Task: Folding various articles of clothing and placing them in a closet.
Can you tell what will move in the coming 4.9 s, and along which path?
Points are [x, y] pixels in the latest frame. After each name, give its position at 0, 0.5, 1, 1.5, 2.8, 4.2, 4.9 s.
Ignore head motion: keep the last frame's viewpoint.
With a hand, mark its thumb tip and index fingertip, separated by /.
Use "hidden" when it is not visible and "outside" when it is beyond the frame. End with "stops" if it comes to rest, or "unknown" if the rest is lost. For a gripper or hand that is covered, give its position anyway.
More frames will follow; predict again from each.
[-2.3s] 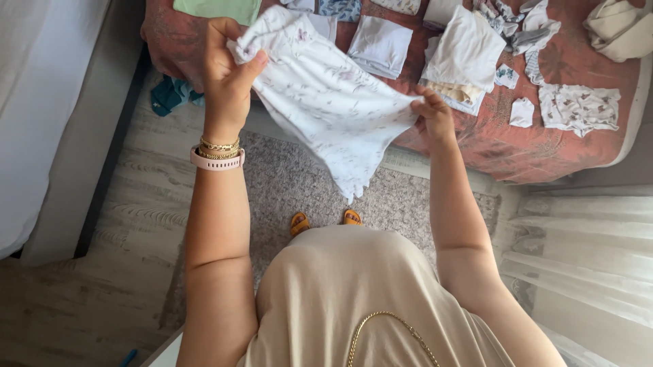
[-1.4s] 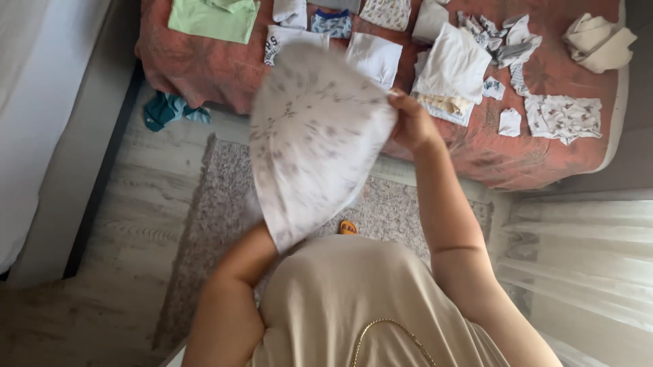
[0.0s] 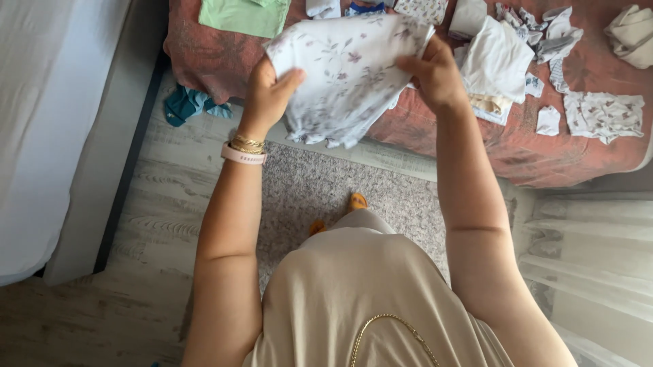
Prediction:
white floral garment: [342, 76] [368, 12] outside outside [333, 52] outside outside
blue patterned underwear: [365, 9] [365, 9] [365, 9] [365, 9] [365, 9] [365, 9] [360, 40]
left hand: [304, 74]/[304, 62] outside outside outside [321, 56]/[325, 46] [338, 2]/[336, 0] [356, 43]/[343, 43]
right hand: [398, 59]/[392, 46] outside outside outside/[382, 6] [339, 76]/[333, 68] outside [367, 38]/[373, 38]

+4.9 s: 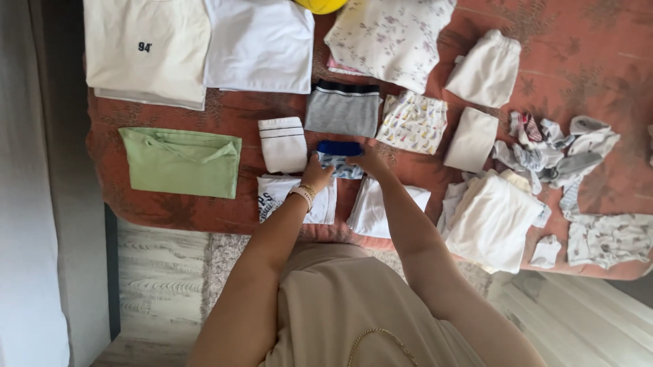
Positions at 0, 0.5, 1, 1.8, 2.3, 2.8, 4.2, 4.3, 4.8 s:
blue patterned underwear: [340, 160] [339, 182] [255, 186] [333, 152] [326, 169] stops
white animal-print shorts: [610, 241] [610, 241] [610, 241] [610, 241] [610, 241] [618, 254] [486, 348] [476, 351] [465, 348]
left hand: [334, 167]/[319, 155] [321, 183]/[331, 181] [244, 191]/[255, 180] [317, 155]/[324, 150] [397, 163]/[396, 151] [564, 260]/[593, 259] [431, 342]/[470, 348] [405, 364]/[436, 360] outside
right hand: [347, 160]/[356, 149] [354, 180]/[347, 173] [313, 213]/[304, 222] [347, 250]/[345, 246] [548, 259]/[554, 256] [557, 236]/[573, 233] outside/[576, 366] outside [542, 338]/[529, 324]

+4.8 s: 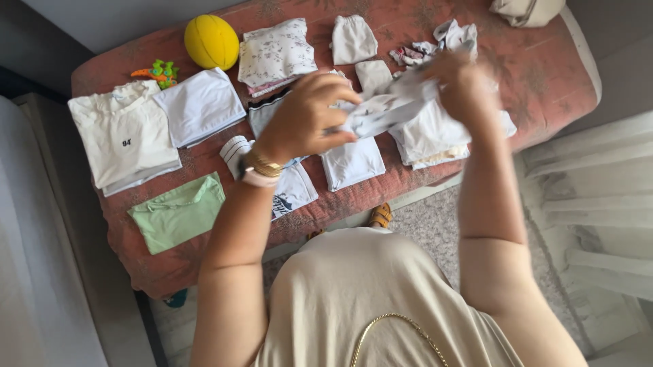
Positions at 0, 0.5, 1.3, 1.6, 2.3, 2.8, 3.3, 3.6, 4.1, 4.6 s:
white animal-print shorts: [388, 106] [328, 156] [333, 106] [331, 124] [343, 149] [343, 120] [352, 135] [358, 133] [357, 148] [357, 148]
left hand: [356, 139]/[333, 127] [294, 128]/[285, 125] [269, 98]/[258, 98] [277, 140]/[264, 133] [344, 155]/[344, 123] [331, 128]/[339, 127] [337, 126]/[338, 120] [343, 165]/[351, 164] [338, 148]/[339, 154] [336, 152]/[333, 166]
right hand: [440, 79]/[423, 75] [366, 120]/[362, 123] [401, 66]/[406, 73] [401, 107]/[406, 103] [341, 165]/[340, 116] [369, 135]/[372, 124] [371, 127]/[372, 118] [385, 152]/[379, 150] [375, 134]/[378, 137] [378, 137]/[382, 147]

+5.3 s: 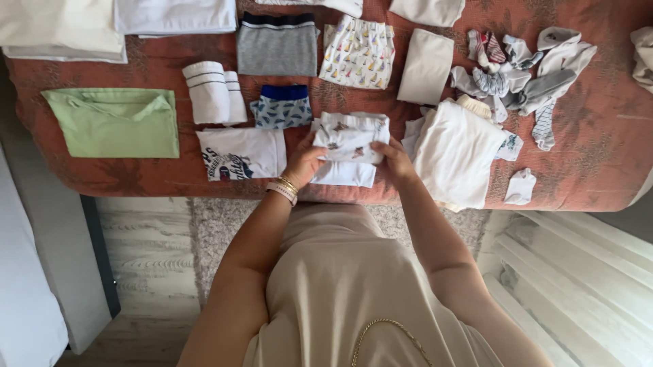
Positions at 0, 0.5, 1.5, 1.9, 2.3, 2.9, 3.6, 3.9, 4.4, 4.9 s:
white animal-print shorts: [351, 138] [278, 103] [284, 105] stops
white sock with dark print: [509, 146] [509, 146] [509, 146] [509, 146] [514, 144] [505, 163] [479, 182] [481, 165] [510, 166] [507, 178]
left hand: [325, 150]/[330, 130] [249, 121]/[257, 108] [463, 154]/[482, 143] [472, 158]/[485, 130] [501, 149]/[500, 141] [494, 178]/[494, 175] [482, 194]/[481, 180] [476, 168]/[492, 151] [502, 156]/[505, 151] [520, 176]/[525, 174]
right hand: [374, 144]/[368, 132] [297, 109]/[301, 103] [473, 158]/[474, 154] [510, 152]/[517, 152] [512, 144]/[520, 147] [505, 180]/[523, 170] [488, 184]/[507, 176] [476, 174]/[491, 161] [548, 152]/[541, 143] [555, 161]/[525, 165]

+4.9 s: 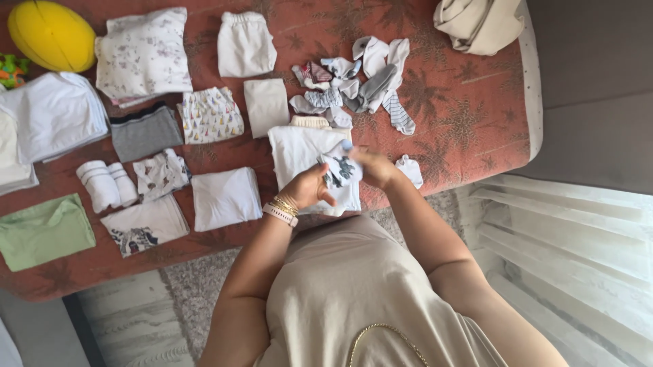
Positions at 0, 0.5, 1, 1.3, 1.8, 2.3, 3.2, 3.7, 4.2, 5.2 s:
white sock with dark print: [340, 170] [323, 168] [329, 175] [329, 175] [329, 175] [329, 175] [312, 147] [307, 157] [315, 162] [279, 185]
white sock with dark print: [342, 67] [342, 67] [342, 67] [342, 64] [348, 123] [321, 160] [308, 147] [304, 158] [312, 163] [277, 186]
left hand: [326, 165]/[344, 162] [302, 163]/[300, 160] [299, 137]/[289, 129] [306, 126]/[299, 118] [330, 126]/[334, 119] [292, 157]/[291, 155] [309, 152]/[310, 151] [294, 150]/[306, 151] [297, 162]/[312, 161] [271, 187]/[271, 177]
right hand: [354, 142]/[339, 154] [344, 162]/[347, 167] [349, 86]/[340, 79] [350, 78]/[347, 70] [362, 128]/[352, 107] [346, 153]/[344, 149] [317, 149]/[317, 138] [314, 152]/[311, 151] [324, 168]/[318, 156] [274, 188]/[272, 189]

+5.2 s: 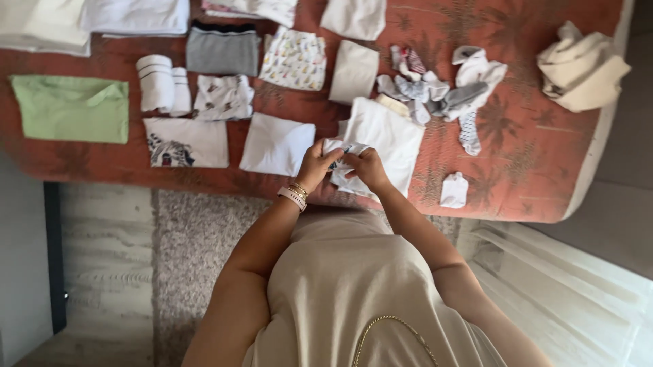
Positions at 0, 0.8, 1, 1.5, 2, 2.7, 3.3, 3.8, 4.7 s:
white sock with dark print: [343, 155] [274, 150] stops
white sock with dark print: [343, 155] [274, 150] stops
red striped sock: [412, 67] [412, 67] [412, 67] [412, 67] [412, 67] [485, 113] [478, 138] stops
light blue striped sock: [410, 89] [410, 89] [410, 89] [410, 89] [391, 95] [454, 116] [457, 117] hidden hidden
pale grey sock: [419, 112] [419, 112] [419, 112] [419, 112] [419, 112] [419, 112] [416, 116] [475, 103] [508, 101]
left hand: [341, 153]/[342, 144] [321, 138]/[314, 113] [385, 145]/[389, 124] [387, 155]/[385, 125] [390, 156]/[384, 126] [395, 144]/[387, 120] [408, 142]/[402, 127] [408, 141]/[400, 127] [486, 107]/[488, 98]
right hand: [344, 155]/[339, 155] [372, 146]/[375, 137] [365, 168]/[379, 142] [378, 183]/[378, 165] [390, 107]/[392, 85] [490, 116]/[481, 108] [423, 119]/[419, 111] [487, 104]/[483, 96] [513, 110]/[516, 98]

